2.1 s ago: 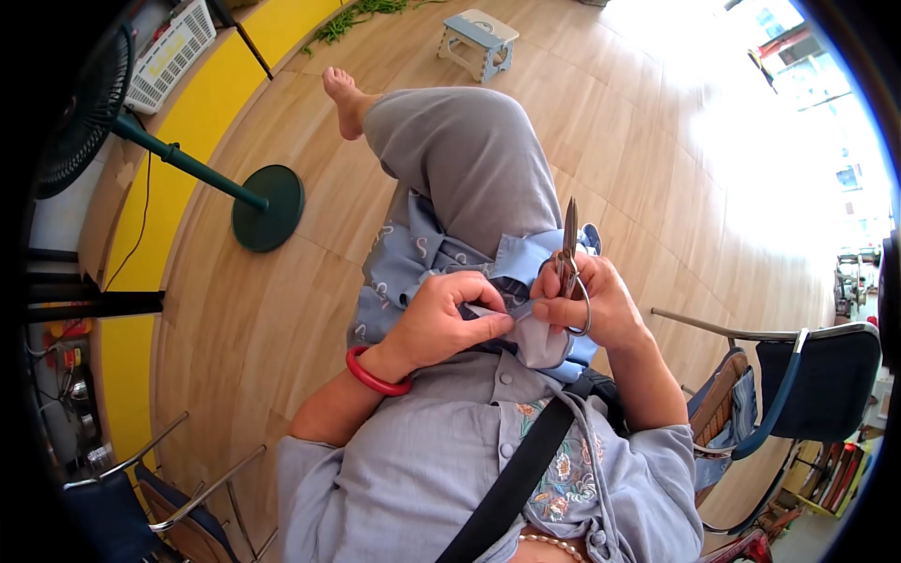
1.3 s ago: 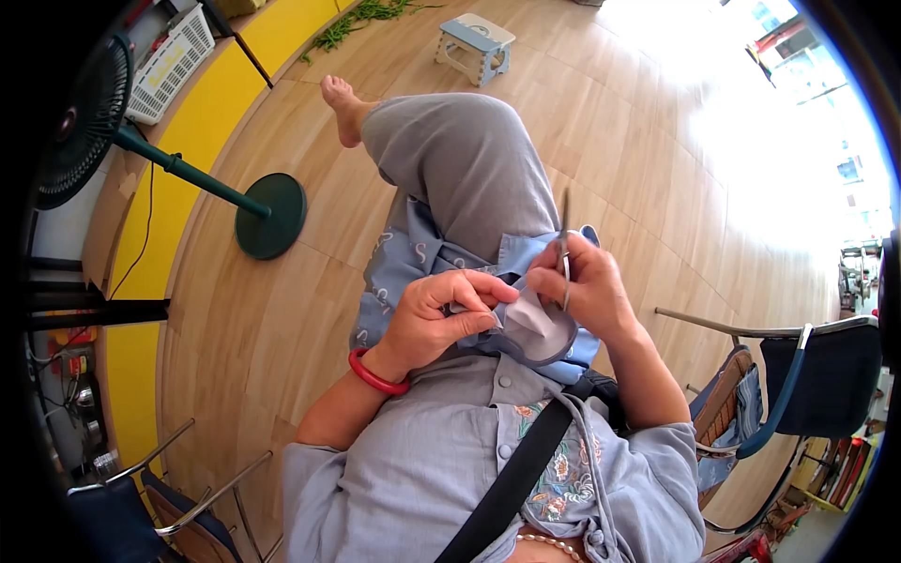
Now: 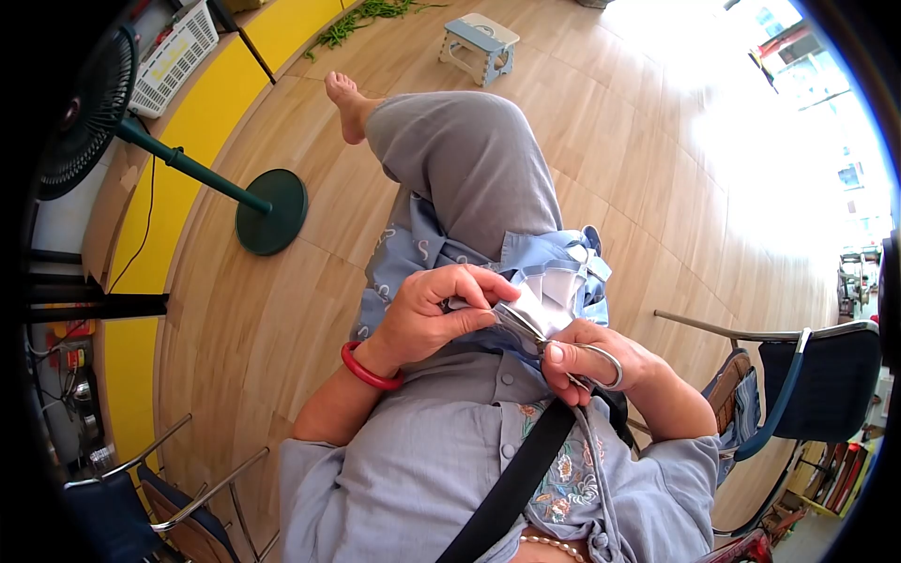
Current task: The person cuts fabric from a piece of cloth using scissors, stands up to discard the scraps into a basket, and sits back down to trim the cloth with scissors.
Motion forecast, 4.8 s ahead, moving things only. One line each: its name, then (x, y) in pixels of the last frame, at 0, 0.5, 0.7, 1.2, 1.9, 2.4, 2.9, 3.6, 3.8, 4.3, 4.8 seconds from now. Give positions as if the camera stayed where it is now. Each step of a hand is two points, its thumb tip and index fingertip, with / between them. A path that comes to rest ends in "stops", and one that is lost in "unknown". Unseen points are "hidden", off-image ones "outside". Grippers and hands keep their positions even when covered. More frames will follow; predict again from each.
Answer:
metal scissors: (542, 342) (541, 342) (541, 344) (534, 345) (601, 291) (561, 250) (565, 253) (628, 230) (573, 336) (543, 345) (541, 347)
pale fabric piece with blue trim: (549, 300) (548, 300) (548, 300) (547, 301) (537, 319) (543, 325) (545, 327) (545, 309) (542, 302) stops

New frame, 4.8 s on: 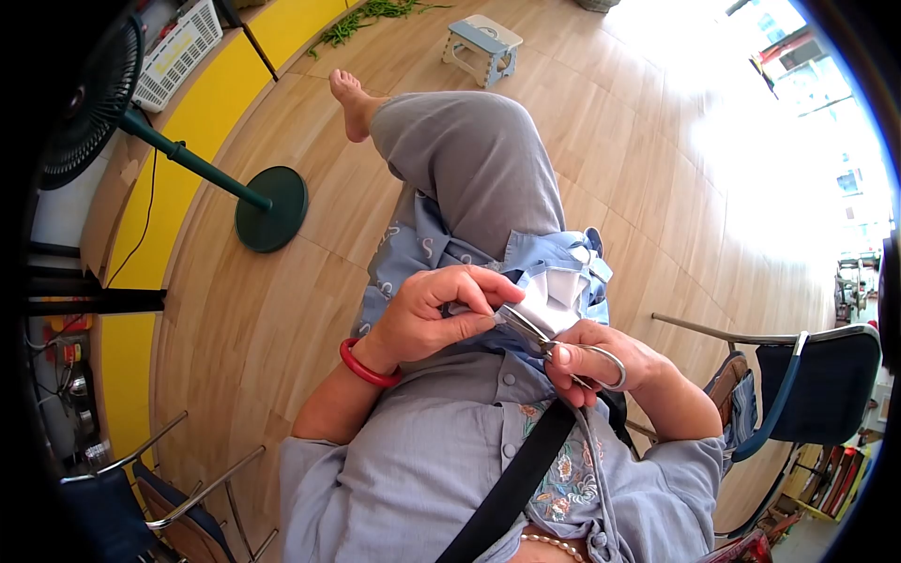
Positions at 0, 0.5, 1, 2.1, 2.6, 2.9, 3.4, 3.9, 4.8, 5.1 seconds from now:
metal scissors: (546, 345) (537, 345) (600, 262) (546, 283) (543, 262) (564, 252) (572, 249) (546, 340) (534, 343) (528, 345)
pale fabric piece with blue trim: (553, 298) (551, 298) (546, 317) (537, 336) (531, 336) (533, 325) (542, 318) (548, 297) stops
left hand: (494, 322)/(488, 318) (492, 317)/(486, 314) (497, 323)/(491, 318) (475, 305)/(469, 302) (483, 312)/(478, 306) (477, 311)/(471, 307) (485, 319)/(477, 318) stops
right hand: (552, 346)/(570, 389) (525, 370)/(545, 385) (552, 317)/(578, 296) (523, 319)/(540, 303) (513, 310)/(529, 296) (532, 295)/(547, 286) (542, 276)/(550, 269) (572, 334)/(570, 390) (539, 347)/(555, 389) (527, 359)/(545, 387)

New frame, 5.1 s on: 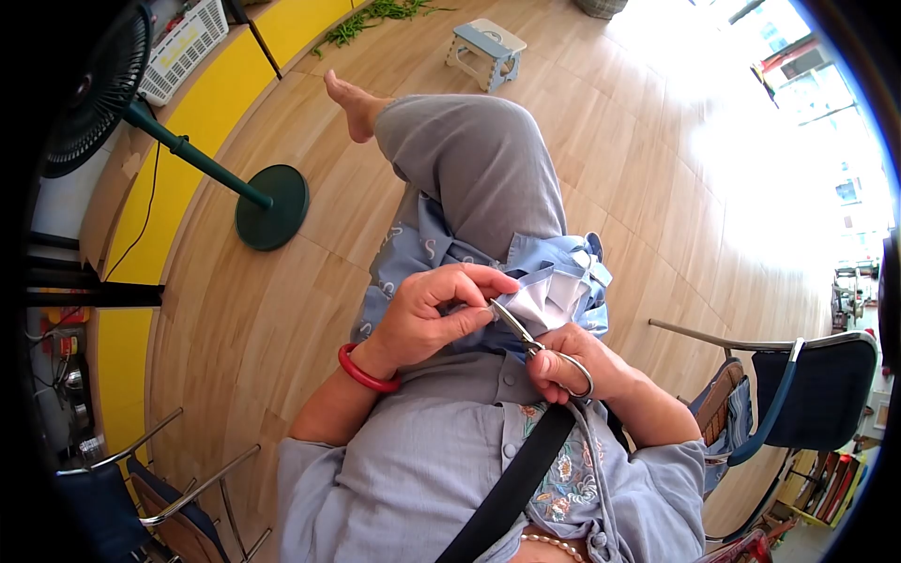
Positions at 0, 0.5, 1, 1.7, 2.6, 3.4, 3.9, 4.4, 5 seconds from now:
metal scissors: (531, 346) (614, 291) (583, 252) (616, 242) (546, 349) (576, 306) (532, 309) (545, 268) (544, 272)
pale fabric piece with blue trim: (548, 301) (542, 317) (550, 324) (548, 312) (551, 304) (534, 331) (549, 344) (542, 340) (543, 340)
left hand: (490, 314)/(480, 315) (496, 327)/(488, 326) (484, 315)/(473, 317) (481, 327)/(467, 331) (482, 328)/(471, 331) (488, 339)/(478, 340) (485, 334)/(481, 333) (490, 326)/(489, 316) (497, 313)/(503, 304)
right hand: (530, 360)/(546, 388) (554, 335)/(585, 316) (548, 301)/(564, 286) (596, 278)/(585, 285) (549, 355)/(566, 392) (539, 340)/(556, 321) (521, 325)/(526, 310) (526, 317)/(534, 304) (525, 314)/(534, 306)

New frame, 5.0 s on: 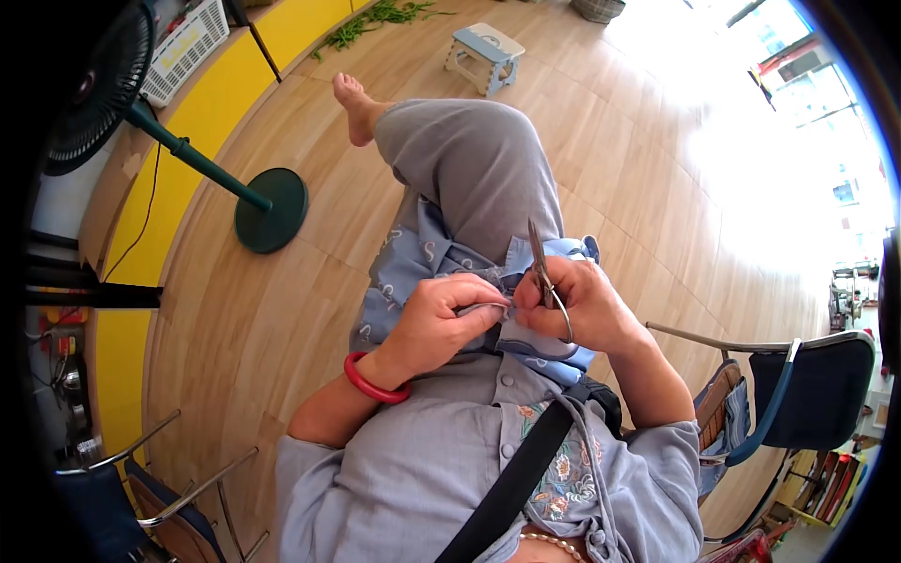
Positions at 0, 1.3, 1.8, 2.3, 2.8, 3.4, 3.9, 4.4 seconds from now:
metal scissors: (542, 274) (548, 346) (545, 350) (544, 352) (535, 356) (556, 277) (599, 253) (585, 266)
pale fabric piece with blue trim: (541, 341) (555, 305) (555, 306) (555, 306) (554, 307) (550, 339) (550, 319) (553, 341)
left hand: (496, 314)/(501, 305) (482, 320)/(485, 319) (483, 323)/(486, 324) (485, 329)/(486, 327) (486, 325)/(485, 327) (491, 336)/(494, 335) (470, 308)/(472, 311) (475, 316)/(484, 301)
right hand: (523, 315)/(532, 307) (577, 344)/(572, 398) (565, 348)/(569, 397) (564, 351)/(567, 398) (534, 369)/(547, 400) (540, 320)/(558, 299) (565, 292)/(580, 283) (548, 315)/(562, 305)

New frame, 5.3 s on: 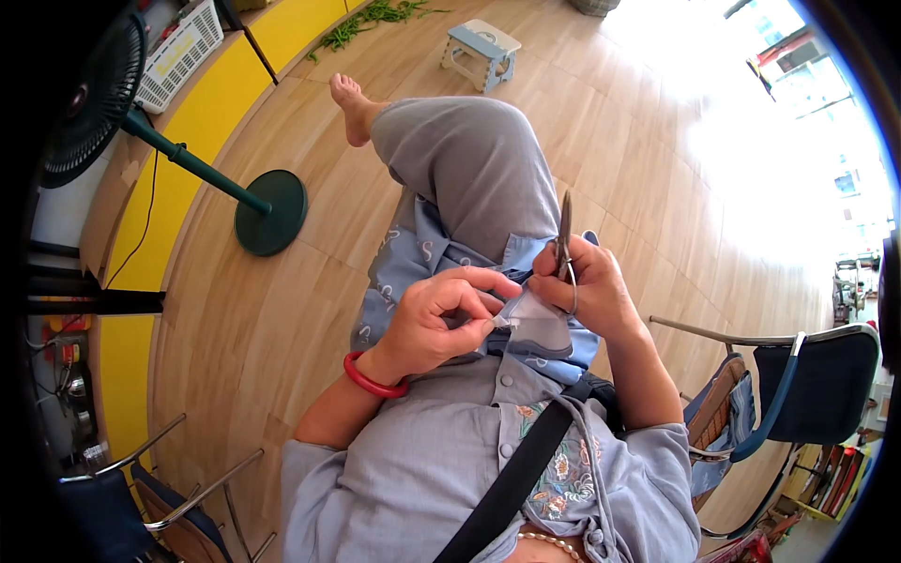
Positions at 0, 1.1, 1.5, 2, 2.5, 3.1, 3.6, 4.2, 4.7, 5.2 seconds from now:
metal scissors: (563, 253) (545, 352) (540, 351) (530, 353) (594, 278) (592, 255) (650, 233) (716, 232) (646, 224) (646, 217)
blue garment with white lettering: (429, 260) (433, 263) (433, 262) (432, 263) (436, 265) (432, 258) (491, 315) (520, 310) (500, 296) (476, 293)
pale fabric piece with blue trim: (538, 325) (545, 305) (545, 304) (544, 307) (541, 322) (546, 326) (578, 300) (624, 292) (573, 281) (568, 274)
left hand: (488, 322)/(483, 322) (484, 326)/(485, 323) (484, 326)/(485, 324) (483, 324)/(482, 323) (488, 335)/(488, 332) (473, 320)/(467, 321) (449, 304)/(451, 300) (492, 295)/(489, 247) (483, 221)/(485, 221) (422, 188)/(433, 189)
right hand: (537, 282)/(548, 275) (562, 354)/(569, 395) (551, 356)/(559, 394) (525, 374)/(540, 393) (552, 321)/(580, 307) (565, 301)/(579, 287) (609, 278)/(630, 262) (674, 272)/(690, 256) (607, 263)/(624, 254) (610, 247)/(624, 238)

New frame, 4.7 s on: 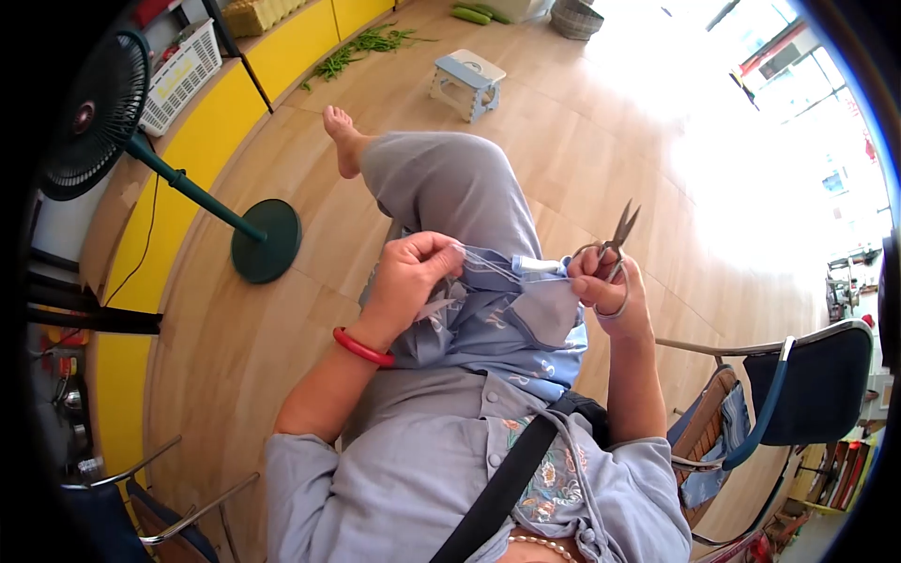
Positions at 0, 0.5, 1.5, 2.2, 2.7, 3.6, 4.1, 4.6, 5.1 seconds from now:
metal scissors: (614, 246) (616, 240) (738, 261) (834, 451) (756, 474) (692, 267) (364, 220) (420, 100) (394, 173)
blue garment with white lettering: (479, 321) (457, 319) (488, 318) (502, 313) (493, 308) (463, 312) (424, 311) (407, 266) (413, 287)
pale fabric piece with blue trim: (546, 304) (543, 298) (684, 265) (795, 420) (748, 450) hidden hidden hidden hidden
left hand: (462, 252)/(464, 252) (406, 223)/(416, 222) (370, 253)/(381, 249) (386, 243)/(396, 246) (379, 248)/(391, 247) (389, 253)/(389, 256) (371, 264)/(372, 260) (367, 257)/(369, 246) (336, 334)/(336, 324)
right hand: (577, 286)/(594, 276) (581, 271)/(596, 261) (723, 255)/(727, 255) (830, 436)/(826, 436) (760, 462)/(754, 468) (663, 276)/(668, 260) (384, 234)/(374, 216) (399, 144)/(414, 131) (407, 181)/(410, 174)

